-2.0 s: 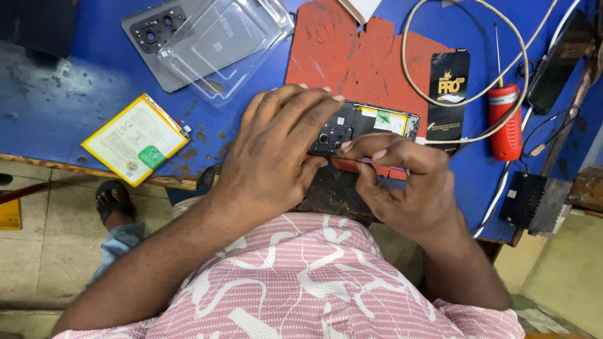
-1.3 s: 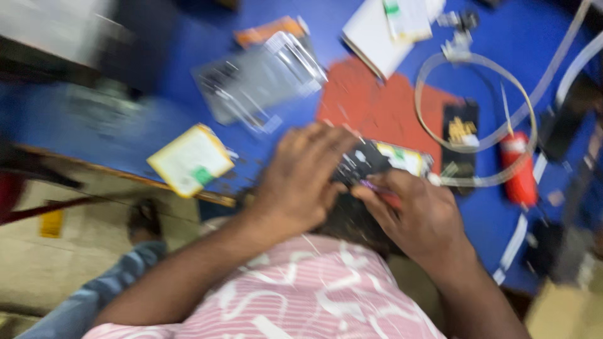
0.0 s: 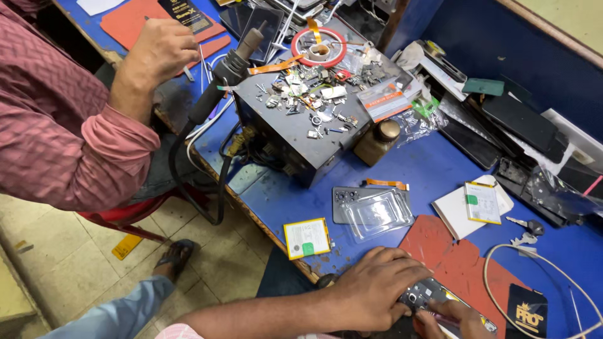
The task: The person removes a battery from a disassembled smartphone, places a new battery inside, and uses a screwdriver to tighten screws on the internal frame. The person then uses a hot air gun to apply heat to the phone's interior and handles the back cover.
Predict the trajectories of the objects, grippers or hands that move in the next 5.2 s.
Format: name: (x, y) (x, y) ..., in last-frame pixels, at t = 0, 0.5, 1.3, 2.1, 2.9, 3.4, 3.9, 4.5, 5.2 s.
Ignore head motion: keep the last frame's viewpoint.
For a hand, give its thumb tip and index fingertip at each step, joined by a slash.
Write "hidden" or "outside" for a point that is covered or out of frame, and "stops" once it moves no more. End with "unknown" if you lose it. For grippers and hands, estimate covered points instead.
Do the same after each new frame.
purple screwdriver: hidden (507, 314) (493, 306) (471, 330) (472, 320) hidden hidden (457, 305) (522, 309)
clear plastic tray: (377, 214) (377, 214) (377, 214) (377, 214) (377, 214) (377, 214) (377, 214) (377, 214) (399, 214)
opened smartphone: (443, 305) (462, 314) (469, 320) (469, 314) (452, 314) (449, 315) (447, 316) (441, 317) (441, 317)
left hand: (404, 314)/(429, 272) (414, 312)/(438, 273) (424, 299)/(437, 278) (419, 297)/(422, 293) (410, 309)/(436, 271) (402, 298)/(437, 269) (403, 297)/(435, 270) outside (390, 246)/(411, 216)
right hand: (426, 310)/(441, 305) (477, 313)/(514, 310) (476, 303)/(519, 303) (451, 321)/(499, 329) (448, 309)/(484, 313) (439, 305)/(466, 306) (440, 306)/(462, 305) (440, 305)/(463, 298) (523, 316)/(525, 313)

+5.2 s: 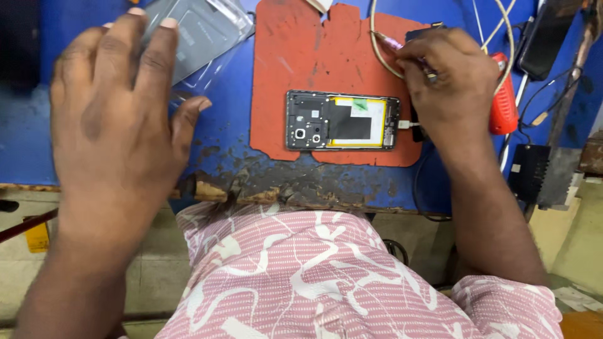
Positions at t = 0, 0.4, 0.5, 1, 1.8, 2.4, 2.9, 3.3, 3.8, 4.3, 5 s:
purple screwdriver: (405, 53) (388, 9) stops
red needle-tip glue bottle: (503, 99) (503, 99) (503, 99) (503, 99) (519, 104) (395, 225) (338, 251) (337, 259) (376, 254) (411, 156) (350, 126)
clear plastic tray: (212, 42) (207, 41) (210, 29) (229, 25) (258, 18) stops
opened smartphone: (342, 121) (335, 125) (335, 125) (318, 139) (322, 139) (322, 139) (322, 139) (322, 139) (322, 139) (322, 139) (306, 142)
left hand: (201, 108)/(169, 45) (200, 102)/(166, 24) (197, 90)/(170, 6) (248, 43)/outside (200, 122)/(205, 116) (312, 193)/(320, 175) (234, 224)/(233, 227) (235, 237)/(229, 241) (183, 252)/(183, 245) (170, 102)/(158, 90) (276, 170)/(266, 132)
right hand: (410, 60)/(408, 56) (355, 152)/(358, 84) (347, 157)/(345, 85) (380, 133)/(389, 95) (501, 116)/(529, 83) (397, 244)/(381, 191) (336, 273)/(310, 238) (336, 279)/(311, 247) (362, 269)/(351, 236) (389, 168)/(397, 126) (346, 132)/(345, 101)

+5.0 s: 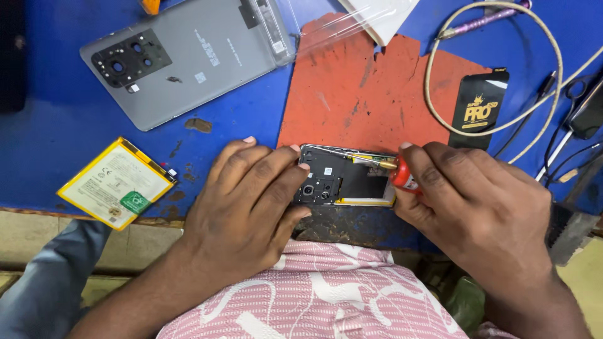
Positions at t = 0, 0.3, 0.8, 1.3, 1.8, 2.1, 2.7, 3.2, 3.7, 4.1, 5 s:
red needle-tip glue bottle: (409, 178) (413, 177) (421, 180) (431, 181) (440, 182) (446, 183) (474, 188) (493, 194) (479, 191) (471, 189) (439, 186)
right hand: (400, 182)/(411, 149) (404, 180)/(414, 150) (416, 183)/(423, 153) (427, 186)/(435, 158) (436, 187)/(447, 160) (440, 188)/(453, 159) (473, 190)/(477, 163) (492, 196)/(499, 173) (481, 191)/(487, 169) (470, 191)/(481, 168) (444, 185)/(449, 162)

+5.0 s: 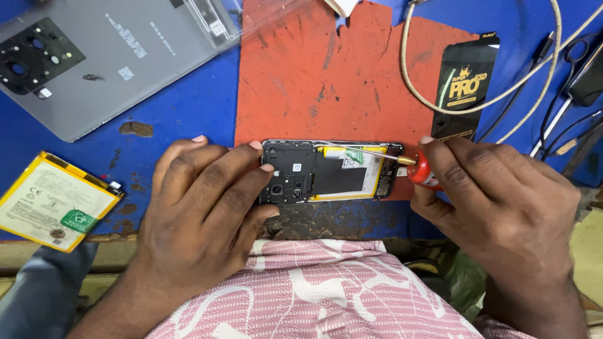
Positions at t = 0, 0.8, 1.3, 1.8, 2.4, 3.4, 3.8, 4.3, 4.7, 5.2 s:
red needle-tip glue bottle: (426, 172) (403, 169) (397, 157) (393, 81) (388, 52) (449, 127) (431, 122) (418, 88) (420, 78) (420, 78)
gray phone back cover: (108, 57) (108, 57) (108, 57) (108, 57) (108, 57) (61, 94) (66, 117) (173, 55) outside outside
opened smartphone: (328, 171) (327, 171) (328, 171) (341, 172) (337, 174) (339, 152) stops
left hand: (273, 210)/(263, 168) (268, 216)/(260, 174) (266, 221)/(258, 178) (268, 222)/(259, 179) (265, 230)/(246, 189) unknown
right hand: (432, 169)/(436, 144) (387, 177)/(395, 140) (376, 166)/(376, 129) (389, 98)/(349, 57) (396, 76)/(351, 41) (414, 178)/(442, 134) (404, 181)/(435, 136) (383, 183)/(442, 125) (430, 96)/(460, 30) (411, 142)/(396, 111)

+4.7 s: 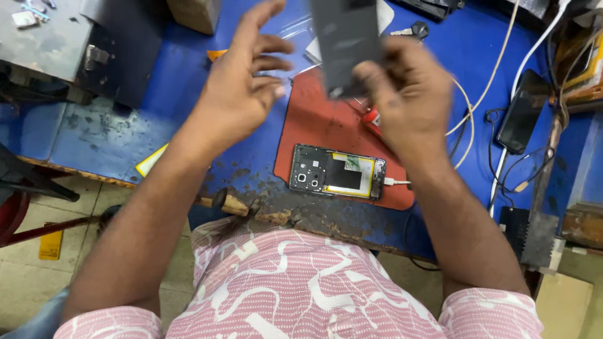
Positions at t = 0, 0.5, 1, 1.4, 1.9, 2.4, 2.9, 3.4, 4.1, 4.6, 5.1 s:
gray phone back cover: (347, 38) (336, 55) (348, 50) (348, 50) (326, 40) (296, 89) (356, 49) (431, 86) (434, 106) (416, 107) (395, 99)
yellow-edged phone battery: (151, 162) (151, 162) (151, 162) (151, 162) (151, 162) (150, 155) (163, 102) (167, 117) (134, 84) (156, 89) (156, 89)
opened smartphone: (337, 172) (337, 172) (337, 172) (337, 172) (337, 172) (337, 172) (337, 172) (337, 172) (337, 172) (335, 157) (331, 158)
left hand: (282, 84)/(274, 10) (308, 73)/(296, 90) (304, 120)/(295, 121) (281, 101)/(283, 103) (246, 155)/(239, 140) (154, 162)/(156, 147) (193, 133)/(151, 88) (184, 139)/(151, 100) (168, 125)/(159, 110) (304, 167)/(312, 106) (302, 168)/(309, 105)
right hand: (357, 69)/(363, 52) (355, 89)/(351, 84) (349, 83)/(350, 85) (347, 90)/(347, 80) (333, 65)/(331, 60) (306, 86)/(297, 80) (379, 60)/(377, 43) (443, 105)/(445, 89) (448, 128)/(454, 117) (427, 109)/(413, 105) (423, 107)/(420, 102)

